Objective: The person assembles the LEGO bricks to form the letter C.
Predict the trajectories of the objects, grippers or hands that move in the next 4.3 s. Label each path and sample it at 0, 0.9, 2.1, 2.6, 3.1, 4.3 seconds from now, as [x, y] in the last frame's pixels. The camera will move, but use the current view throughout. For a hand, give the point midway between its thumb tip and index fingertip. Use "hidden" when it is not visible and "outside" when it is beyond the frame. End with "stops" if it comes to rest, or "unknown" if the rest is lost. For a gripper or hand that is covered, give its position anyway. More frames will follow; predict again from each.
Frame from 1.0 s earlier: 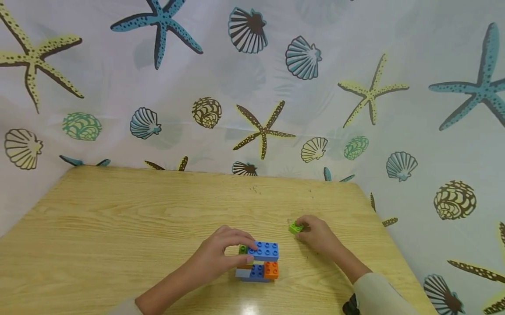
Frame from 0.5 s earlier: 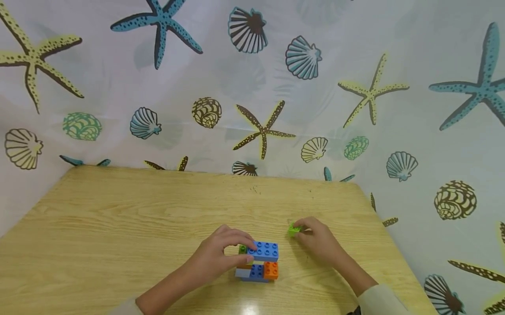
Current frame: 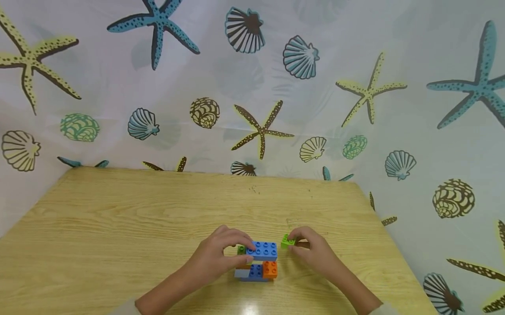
small lime green brick: [288, 242] [275, 262] [274, 262] [276, 262] [276, 260] [272, 244]
left hand: [242, 244] [243, 244] [243, 244] [243, 244] [243, 244] [231, 231]
right hand: [271, 235] [263, 251] [263, 251] [262, 251] [262, 251] [259, 234]

